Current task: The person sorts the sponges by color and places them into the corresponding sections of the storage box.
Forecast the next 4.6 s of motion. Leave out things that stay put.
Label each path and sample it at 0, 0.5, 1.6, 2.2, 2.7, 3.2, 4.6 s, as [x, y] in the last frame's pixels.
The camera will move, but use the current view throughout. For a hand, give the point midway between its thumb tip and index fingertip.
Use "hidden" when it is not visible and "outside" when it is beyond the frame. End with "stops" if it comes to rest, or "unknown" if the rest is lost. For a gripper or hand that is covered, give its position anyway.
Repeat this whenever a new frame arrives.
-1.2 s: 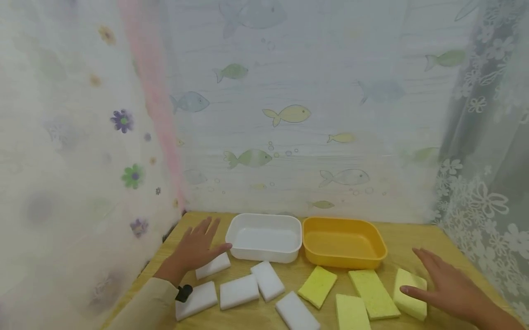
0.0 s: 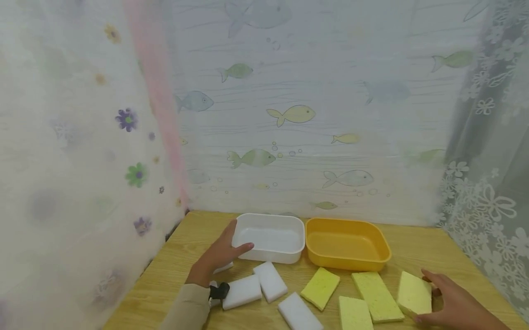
thick pale yellow sponge: [414, 294] [414, 291] [376, 251] [346, 236] [327, 230] [316, 226] [289, 227]
right hand: [416, 288] [417, 285] [378, 249] [346, 235] [328, 230] [316, 225] [290, 226]

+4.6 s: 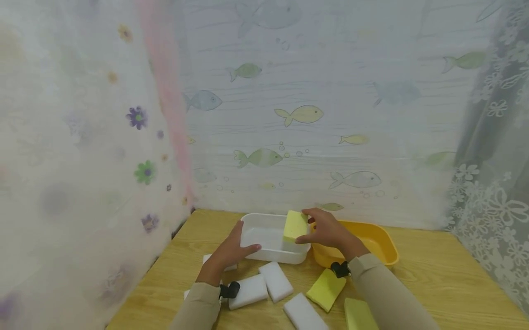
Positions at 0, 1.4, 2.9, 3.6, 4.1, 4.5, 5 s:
thick pale yellow sponge: [295, 227] [292, 231] [293, 237] stops
right hand: [296, 226] [291, 229] [291, 236] [293, 238] [300, 239] [308, 244] [322, 257]

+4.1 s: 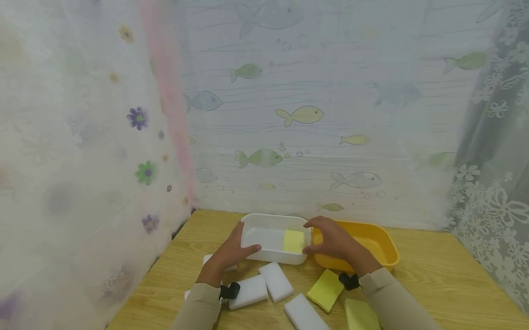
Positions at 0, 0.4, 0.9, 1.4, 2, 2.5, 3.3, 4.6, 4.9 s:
right hand: [301, 239] [308, 244] [322, 257] [337, 272] [355, 293] [356, 299] [352, 295] [357, 309] [357, 307]

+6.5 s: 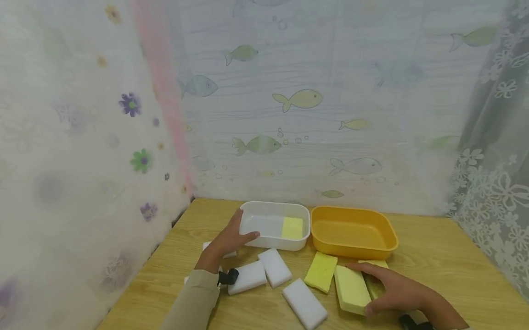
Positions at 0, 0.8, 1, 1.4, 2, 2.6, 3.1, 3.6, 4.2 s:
thick pale yellow sponge: [352, 291] [351, 285] [350, 282] [345, 276] [339, 266] [330, 250] [320, 239] [311, 232] [304, 226]
right hand: [353, 283] [351, 278] [351, 276] [347, 273] [340, 267] [331, 253] [321, 243] [313, 237] [305, 230]

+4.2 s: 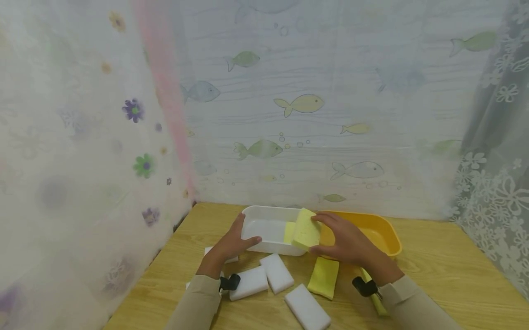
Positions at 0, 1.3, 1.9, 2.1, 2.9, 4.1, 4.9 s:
thick pale yellow sponge: [307, 230] [289, 221] [276, 216] [275, 221] [273, 224] [280, 229] [279, 230]
right hand: [308, 235] [289, 223] [277, 219] [275, 218] [273, 222] [278, 224] [294, 219]

